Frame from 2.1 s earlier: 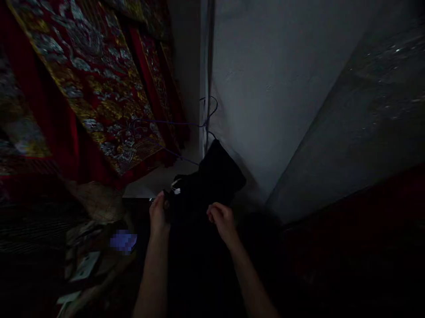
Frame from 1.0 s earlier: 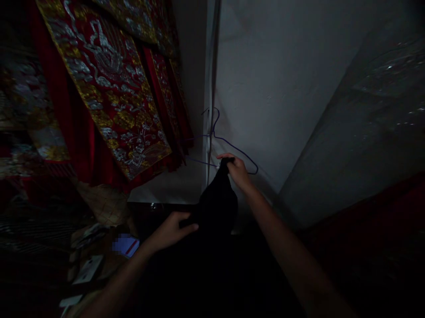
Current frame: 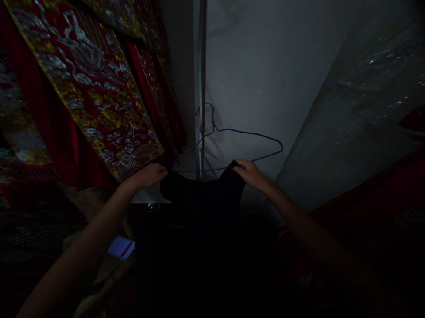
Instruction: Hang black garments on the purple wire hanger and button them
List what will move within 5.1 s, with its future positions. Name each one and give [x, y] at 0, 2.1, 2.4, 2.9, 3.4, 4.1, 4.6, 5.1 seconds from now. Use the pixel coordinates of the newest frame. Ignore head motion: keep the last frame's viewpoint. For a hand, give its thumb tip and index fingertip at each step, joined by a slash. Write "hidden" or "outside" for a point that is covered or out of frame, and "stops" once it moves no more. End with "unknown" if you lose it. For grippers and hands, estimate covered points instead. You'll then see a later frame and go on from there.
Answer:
black short-sleeved garment: [203, 234] [206, 215] [209, 214] [223, 215] [184, 239] [200, 205] [205, 215] [201, 217]
purple wire hanger: [219, 147] [203, 149] [205, 145] [204, 144] [172, 185] [198, 132] [200, 147] [199, 148]
left hand: [168, 174]/[161, 181] [162, 146]/[163, 148] [172, 141]/[174, 141] [185, 131]/[197, 141] [175, 178]/[171, 185] [162, 156]/[161, 153] [177, 171]/[172, 175] [152, 173]/[152, 184]
right hand: [232, 167]/[232, 172] [254, 155]/[241, 162] [245, 152]/[244, 152] [247, 169]/[240, 165] [226, 172]/[222, 165] [254, 129]/[245, 133] [254, 149]/[245, 149] [252, 151]/[244, 151]

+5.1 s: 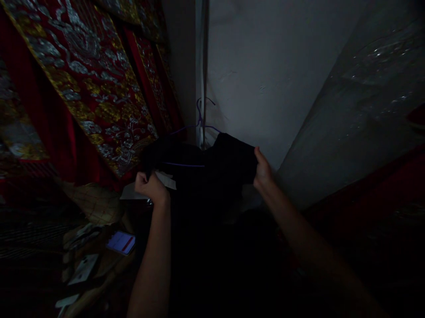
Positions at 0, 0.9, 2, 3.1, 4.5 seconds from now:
black short-sleeved garment: [203, 212] [203, 209] [198, 209] [201, 205] [194, 200]
left hand: [152, 168]/[152, 180] [191, 194]/[187, 201] [195, 209]/[194, 209] [202, 211]/[203, 212] [186, 134]/[187, 133]
right hand: [254, 146]/[246, 146] [225, 190]/[221, 195] [201, 205]/[201, 214] [211, 195]/[207, 203] [205, 167]/[202, 175]

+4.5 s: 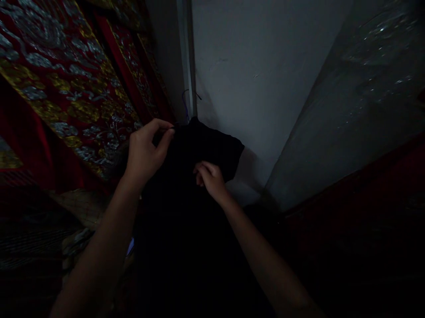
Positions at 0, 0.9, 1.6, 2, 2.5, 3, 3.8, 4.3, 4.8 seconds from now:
black short-sleeved garment: [186, 203] [181, 216] [202, 247] [195, 251] [207, 249] [198, 242] [192, 227] [192, 222] [198, 208]
purple wire hanger: [188, 133] [188, 133] [188, 133] [188, 133] [188, 133] [188, 133] [195, 142] [195, 139] [193, 138]
right hand: [198, 167]/[194, 176] [197, 182]/[198, 190] [209, 208]/[206, 205] [197, 208]/[198, 210] [220, 188]/[227, 192] [205, 147]/[203, 156] [210, 158]/[221, 166] [208, 171]/[207, 164] [234, 136]/[234, 129]

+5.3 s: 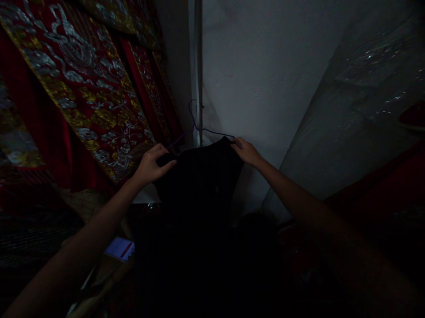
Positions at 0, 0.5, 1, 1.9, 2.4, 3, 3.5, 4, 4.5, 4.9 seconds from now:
black short-sleeved garment: [198, 210] [198, 207] [199, 209] [203, 211] [206, 211] [198, 204] [181, 221] [191, 211] stops
purple wire hanger: [198, 143] [199, 142] [198, 144] [200, 145] [199, 145] [171, 146] [175, 167] [204, 146] [201, 149] [204, 147]
left hand: [176, 161]/[171, 159] [174, 161]/[169, 162] [174, 162]/[168, 163] [168, 156]/[177, 143] [165, 152]/[167, 145] [170, 138]/[168, 141] [191, 148]/[197, 163] unknown

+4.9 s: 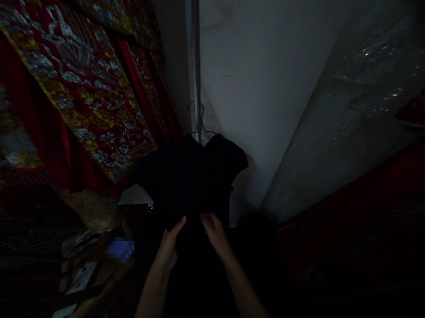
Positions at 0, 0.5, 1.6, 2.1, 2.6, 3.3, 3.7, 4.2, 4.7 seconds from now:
black short-sleeved garment: [193, 212] [196, 212] [203, 208] [200, 210] [191, 224] [198, 244] [198, 237] [198, 229] [196, 227]
purple wire hanger: [201, 147] [201, 147] [201, 147] [201, 147] [201, 147] [201, 147] [201, 147] [215, 143] [216, 143]
left hand: [186, 215]/[182, 211] [187, 219]/[179, 214] [203, 193]/[202, 186] [192, 143]/[193, 145] [151, 190]/[152, 193] [192, 198]/[195, 193] [178, 223]/[175, 223] [168, 184]/[162, 185] [159, 180]/[151, 178]
right hand: [202, 210]/[204, 218] [211, 217]/[211, 225] [210, 148]/[209, 156] [206, 168]/[206, 174] [210, 202]/[208, 208] [199, 199]/[196, 206] [210, 154]/[206, 158] [230, 156]/[240, 167] [231, 158]/[242, 169]

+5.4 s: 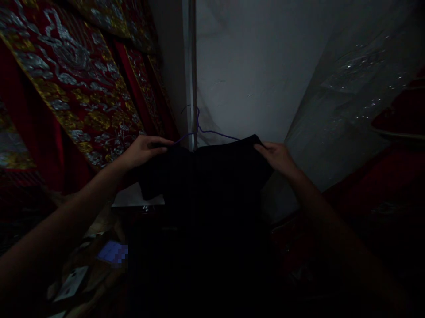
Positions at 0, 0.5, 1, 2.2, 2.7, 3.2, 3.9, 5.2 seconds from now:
black short-sleeved garment: [206, 216] [201, 216] [204, 209] [160, 240] [186, 207] [197, 212] [199, 214] [196, 207]
purple wire hanger: [200, 145] [198, 145] [200, 146] [140, 176] [184, 134] [188, 140] [193, 147] [193, 147]
left hand: [169, 150]/[171, 144] [170, 150]/[173, 150] [163, 156]/[161, 159] [140, 169]/[139, 179] [158, 166]/[164, 161] [187, 197]/[192, 186] [198, 226]/[205, 224] [202, 156]/[194, 151]

